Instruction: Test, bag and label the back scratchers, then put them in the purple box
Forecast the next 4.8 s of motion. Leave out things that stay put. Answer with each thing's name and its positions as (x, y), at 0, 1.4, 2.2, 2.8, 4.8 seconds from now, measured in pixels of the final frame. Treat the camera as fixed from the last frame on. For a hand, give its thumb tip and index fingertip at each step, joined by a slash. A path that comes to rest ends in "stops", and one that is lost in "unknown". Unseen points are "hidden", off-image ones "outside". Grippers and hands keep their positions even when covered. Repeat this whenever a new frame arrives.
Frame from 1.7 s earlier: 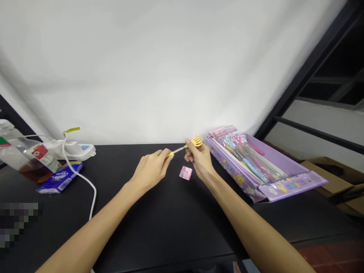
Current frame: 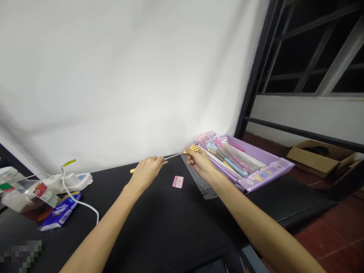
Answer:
yellow telescopic back scratcher: (165, 159) (169, 160) (180, 155) (173, 159) (164, 167)
left hand: (166, 163)/(162, 165) (158, 167)/(158, 163) (141, 166)/(143, 163) (152, 164)/(156, 164) (157, 168)/(157, 168)
right hand: (181, 148)/(186, 154) (206, 135)/(202, 147) (228, 136)/(222, 140) (230, 135)/(223, 141) (175, 158)/(182, 169)

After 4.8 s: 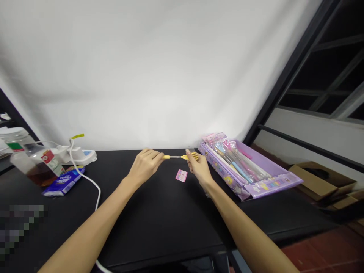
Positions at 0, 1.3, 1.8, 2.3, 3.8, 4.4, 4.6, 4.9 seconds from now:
yellow telescopic back scratcher: (173, 157) (161, 151) (170, 162) (203, 150) (177, 162) stops
long clear plastic bag: hidden (183, 166) (177, 182) (158, 152) (133, 145) (131, 142) (135, 141) (146, 145)
left hand: (165, 157)/(165, 156) (168, 151)/(169, 156) (176, 172)/(176, 169) (164, 153)/(156, 152) (159, 153)/(149, 146) (156, 149)/(150, 149) (159, 150)/(154, 149) (160, 151)/(153, 151)
right hand: (186, 150)/(190, 162) (176, 153)/(174, 154) (173, 155)/(175, 158) (202, 138)/(199, 141) (176, 166)/(176, 162) (178, 168)/(176, 165) stops

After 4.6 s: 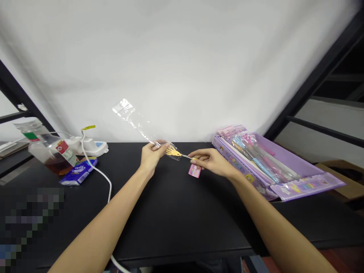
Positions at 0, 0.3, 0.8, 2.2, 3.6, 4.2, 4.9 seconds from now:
yellow telescopic back scratcher: (191, 159) (190, 158) (185, 161) (162, 142) (175, 157) (181, 172) (187, 198)
long clear plastic bag: (146, 133) (158, 137) (158, 140) (161, 137) (174, 154) (185, 175) (192, 202)
small pink label card: (195, 171) (195, 171) (195, 171) (195, 171) (195, 171) (195, 171) (198, 161)
left hand: (171, 144)/(166, 142) (172, 144)/(165, 145) (182, 149)/(177, 147) (180, 147)/(173, 141) (167, 141)/(153, 132) (172, 147)/(166, 141) (186, 165)/(180, 143)
right hand: (190, 162)/(188, 159) (190, 162)/(191, 159) (183, 162)/(190, 158) (186, 167)/(186, 154) (186, 170)/(190, 170) (191, 172)/(195, 177) (198, 167)/(194, 157)

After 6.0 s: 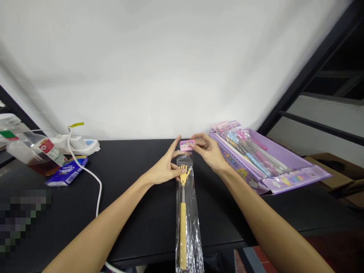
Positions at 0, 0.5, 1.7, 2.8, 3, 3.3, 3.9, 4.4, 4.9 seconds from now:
yellow telescopic back scratcher: (183, 209) (183, 210) (182, 204) (181, 201) (182, 201) (181, 205) (179, 205) (177, 205) (179, 201)
long clear plastic bag: (188, 211) (187, 211) (186, 205) (185, 204) (185, 204) (184, 207) stops
small pink label card: (187, 145) (184, 149) (183, 153) (182, 152) (182, 152) (184, 155) (186, 155) (190, 148) (193, 151)
left hand: (189, 171)/(179, 136) (189, 171)/(178, 135) (187, 167)/(173, 136) (185, 164)/(172, 135) (185, 165)/(173, 135) (187, 168)/(177, 138) (188, 169)/(181, 140) (185, 169)/(180, 141) (184, 166)/(177, 158)
right hand: (189, 145)/(191, 140) (186, 148)/(187, 143) (184, 153)/(186, 149) (185, 152)/(185, 141) (184, 158)/(184, 142) (187, 153)/(186, 144) (193, 150)/(187, 150) (193, 142)/(195, 145) (192, 147)/(190, 142)

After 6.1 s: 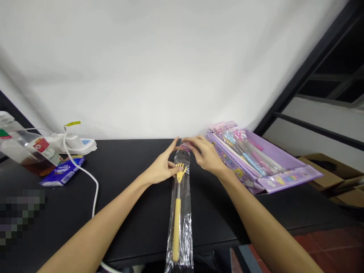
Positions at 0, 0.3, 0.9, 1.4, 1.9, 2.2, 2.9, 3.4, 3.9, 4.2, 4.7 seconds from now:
left hand: (184, 169)/(178, 136) (185, 168)/(177, 135) (185, 167)/(180, 143) (186, 168)/(193, 156) (186, 169)/(193, 157) (186, 168)/(192, 160) (185, 168)/(192, 158) (186, 167)/(189, 165) (183, 166)/(185, 166) stops
right hand: (190, 146)/(183, 142) (190, 145)/(186, 141) (189, 143)/(187, 141) (189, 143)/(189, 140) (189, 145)/(188, 140) (189, 146)/(186, 141) (188, 148)/(190, 141) (187, 151)/(183, 145) stops

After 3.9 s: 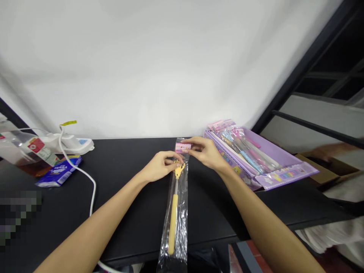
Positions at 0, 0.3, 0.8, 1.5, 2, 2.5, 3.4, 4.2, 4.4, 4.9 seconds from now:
yellow telescopic back scratcher: (175, 201) (176, 201) (176, 199) (176, 198) (176, 198) (175, 186) (195, 153) (235, 148) stops
long clear plastic bag: (177, 203) (179, 203) (178, 202) (178, 201) (179, 201) (179, 189) (200, 155) (239, 148) stops
small pink label card: (183, 148) (182, 149) (181, 148) (180, 147) (181, 148) (172, 141) (168, 134) (212, 125) stops
left hand: (181, 165)/(183, 165) (181, 165)/(183, 164) (180, 163)/(182, 163) (181, 163)/(182, 161) (180, 162)/(182, 162) (174, 154)/(176, 153) (172, 148)/(170, 146) (211, 163)/(215, 155) (185, 156)/(188, 150) (156, 160)/(162, 157)
right hand: (184, 151)/(180, 143) (184, 149)/(183, 145) (184, 149)/(182, 144) (183, 150)/(186, 144) (183, 149)/(182, 140) (179, 152)/(180, 137) (194, 153)/(192, 152) (229, 144)/(227, 142) (199, 140)/(197, 139) (174, 155)/(173, 156)

